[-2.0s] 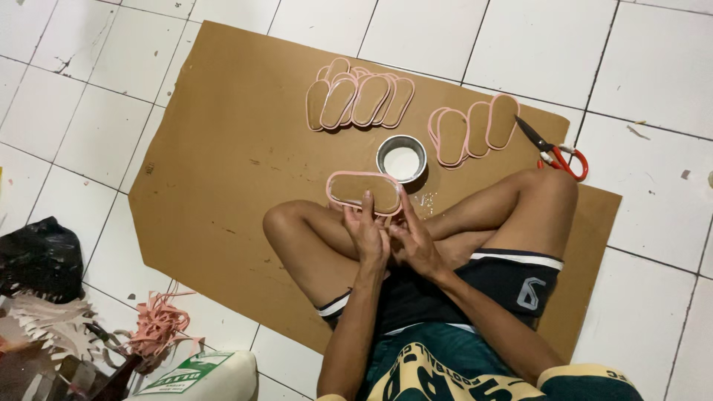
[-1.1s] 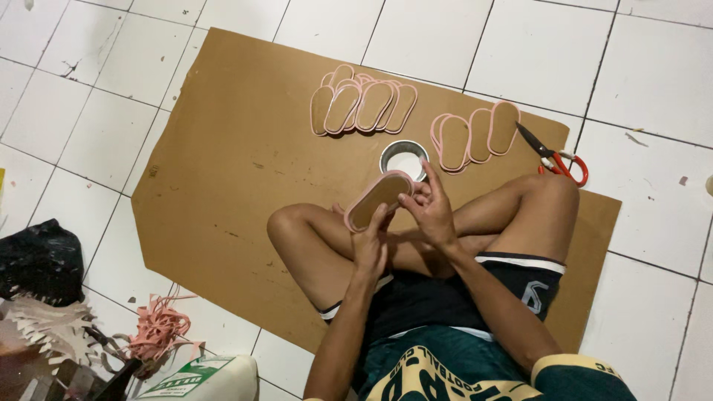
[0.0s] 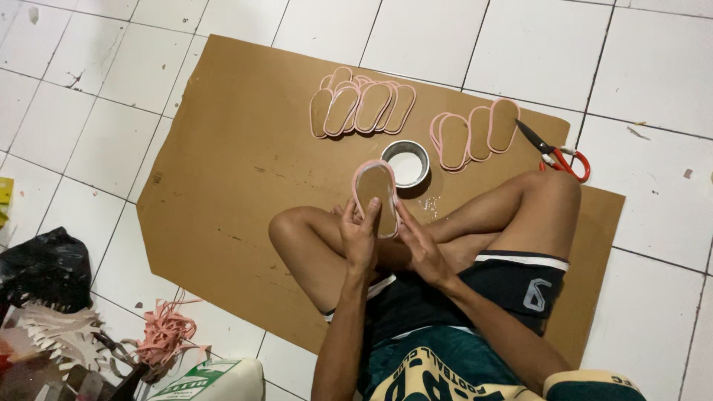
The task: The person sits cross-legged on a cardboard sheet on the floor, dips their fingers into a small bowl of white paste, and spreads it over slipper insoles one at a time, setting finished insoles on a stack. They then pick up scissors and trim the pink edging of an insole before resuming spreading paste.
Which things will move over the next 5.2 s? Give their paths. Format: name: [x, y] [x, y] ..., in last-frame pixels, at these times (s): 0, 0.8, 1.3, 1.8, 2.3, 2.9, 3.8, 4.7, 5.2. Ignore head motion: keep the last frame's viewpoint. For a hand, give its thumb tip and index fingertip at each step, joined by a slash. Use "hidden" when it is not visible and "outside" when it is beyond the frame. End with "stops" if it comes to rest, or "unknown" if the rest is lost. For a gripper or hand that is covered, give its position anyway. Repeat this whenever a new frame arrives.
brown insole with pink edging: [375, 198] [332, 149] [345, 116] stops
brown insole with pink edging: [453, 143] [453, 143] [453, 143] [450, 145] [435, 140] [391, 180] [369, 178] [385, 185] [384, 182]
left hand: [376, 202]/[373, 190] [326, 154]/[323, 138] [356, 177]/[355, 171] [362, 182]/[363, 181] [381, 189]/[384, 181] [396, 188]/[397, 191] [376, 186]/[374, 175] [380, 197]/[382, 180] [378, 194]/[382, 182]
right hand: [401, 224]/[397, 194] [429, 232]/[419, 212] [468, 178]/[488, 158] [441, 171]/[478, 134] [452, 153]/[490, 124] [410, 194]/[425, 161] [411, 203]/[421, 179] [436, 209]/[405, 180] [424, 207]/[406, 168]

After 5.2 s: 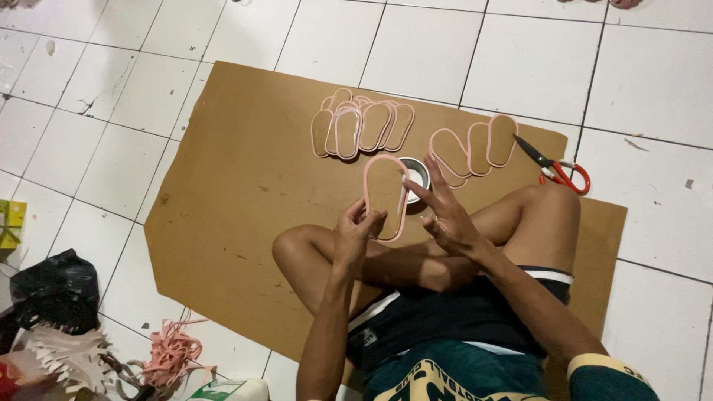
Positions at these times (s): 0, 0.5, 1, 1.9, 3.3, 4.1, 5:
brown insole with pink edging: [385, 198] [375, 190] [372, 189] [358, 194] [350, 227] [368, 205] [375, 190]
left hand: [380, 209]/[384, 198] [377, 202]/[376, 191] [376, 200]/[372, 191] [371, 199]/[365, 192] [343, 230]/[341, 222] [353, 207]/[355, 197] [366, 200]/[359, 183]
right hand: [425, 222]/[407, 184] [416, 247]/[402, 210] [406, 247]/[399, 206] [395, 248]/[393, 210] [395, 200]/[404, 180] [444, 220]/[411, 193] [428, 222]/[412, 185]

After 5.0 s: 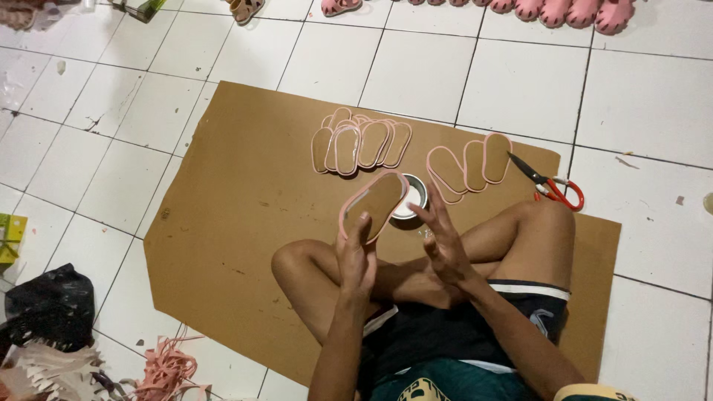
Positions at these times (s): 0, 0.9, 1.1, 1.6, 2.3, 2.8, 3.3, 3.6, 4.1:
brown insole with pink edging: [373, 207] [378, 208] [377, 207] [368, 205] [369, 208] [359, 217] [367, 218] [374, 220] [373, 216]
left hand: [364, 216]/[358, 200] [377, 219]/[363, 203] [378, 219]/[365, 204] [366, 214]/[357, 206] [367, 217]/[356, 212] [360, 221]/[357, 217] [369, 224]/[366, 215] [375, 230]/[374, 219] [373, 228]/[372, 216]
right hand: [426, 239]/[409, 202] [414, 234]/[405, 194] [404, 232]/[398, 193] [399, 239]/[396, 197] [391, 251]/[385, 211] [392, 216]/[403, 195] [413, 216]/[417, 207] [417, 246]/[396, 221] [407, 254]/[392, 215]

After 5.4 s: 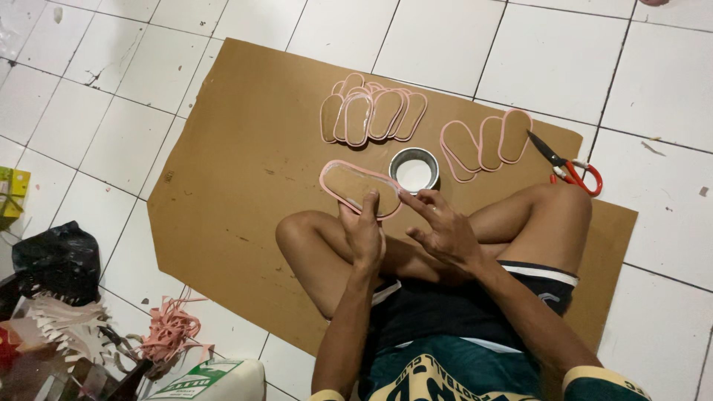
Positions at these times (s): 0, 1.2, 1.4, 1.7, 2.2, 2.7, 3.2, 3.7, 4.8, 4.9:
brown insole with pink edging: [361, 189] [351, 201] [355, 196] [361, 199] [366, 199] [360, 194] [366, 192] [380, 176] [363, 193] [365, 195]
left hand: [370, 193]/[359, 177] [351, 201]/[349, 198] [355, 196]/[353, 194] [359, 198]/[356, 194] [364, 197]/[362, 193] [361, 194]/[361, 190] [364, 199]/[354, 186] [371, 188]/[366, 187] [367, 199]/[361, 195] [369, 201]/[364, 196]
right hand: [404, 232]/[403, 193] [415, 208]/[426, 182] [418, 207]/[430, 184] [442, 212]/[421, 189] [429, 226]/[408, 193] [402, 244]/[391, 208] [410, 217]/[405, 178] [428, 213]/[427, 170] [405, 190]/[417, 171] [403, 191]/[415, 172]

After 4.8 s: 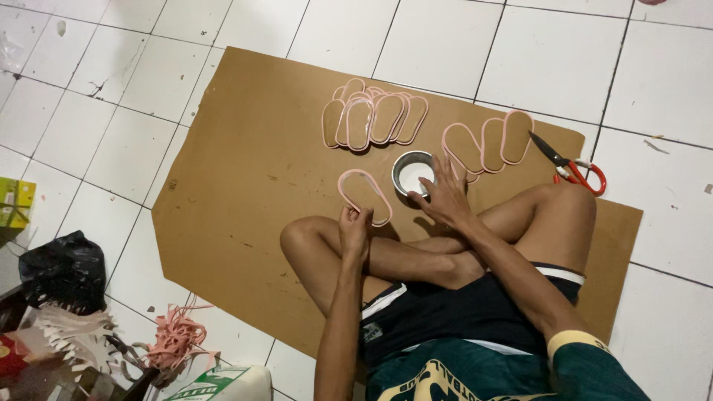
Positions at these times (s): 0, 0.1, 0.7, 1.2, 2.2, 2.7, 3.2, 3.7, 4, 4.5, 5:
brown insole with pink edging: [364, 197] [367, 199] [374, 198] [391, 201] [363, 184] [366, 189] [398, 224] [410, 218] [419, 217] [403, 194] [378, 201]
left hand: [369, 203]/[363, 199] [371, 204]/[366, 200] [374, 205]/[371, 196] [389, 209]/[384, 196] [369, 195]/[353, 182] [376, 199]/[358, 187] [404, 225]/[399, 209] [411, 219]/[411, 211] [420, 214]/[421, 208] [406, 191]/[406, 188] [379, 204]/[375, 192]
right hand: [406, 193]/[418, 174] [405, 194]/[416, 175] [421, 198]/[430, 190] [437, 195]/[409, 177] [437, 221]/[411, 197] [418, 217]/[419, 185] [419, 208]/[415, 185] [435, 210]/[433, 182] [427, 219]/[436, 184] [422, 221]/[425, 186] [404, 194]/[415, 173]

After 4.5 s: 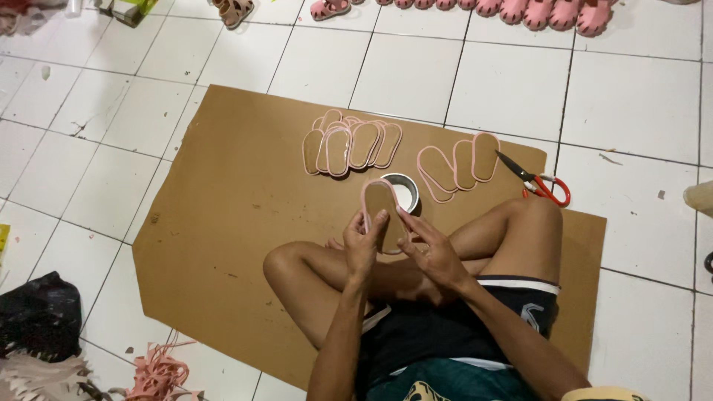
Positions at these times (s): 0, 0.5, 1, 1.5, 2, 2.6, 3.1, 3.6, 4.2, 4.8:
brown insole with pink edging: [381, 216] [359, 225] [359, 221] [376, 226] [377, 221] [364, 207] [353, 189] [350, 192] [347, 199] [342, 204]
left hand: [383, 214]/[384, 210] [360, 228]/[355, 216] [361, 226]/[355, 212] [375, 232]/[372, 217] [377, 228]/[375, 212] [365, 213]/[363, 201] [357, 198]/[353, 186] [356, 201]/[345, 184] [350, 203]/[331, 184] [351, 210]/[334, 197]
right hand: [400, 242]/[401, 207] [384, 217]/[393, 196] [399, 235]/[408, 212] [424, 219]/[396, 196] [430, 230]/[399, 200] [419, 249]/[392, 219] [409, 243]/[388, 212] [404, 235]/[390, 198] [400, 234]/[388, 201] [390, 235]/[394, 200]

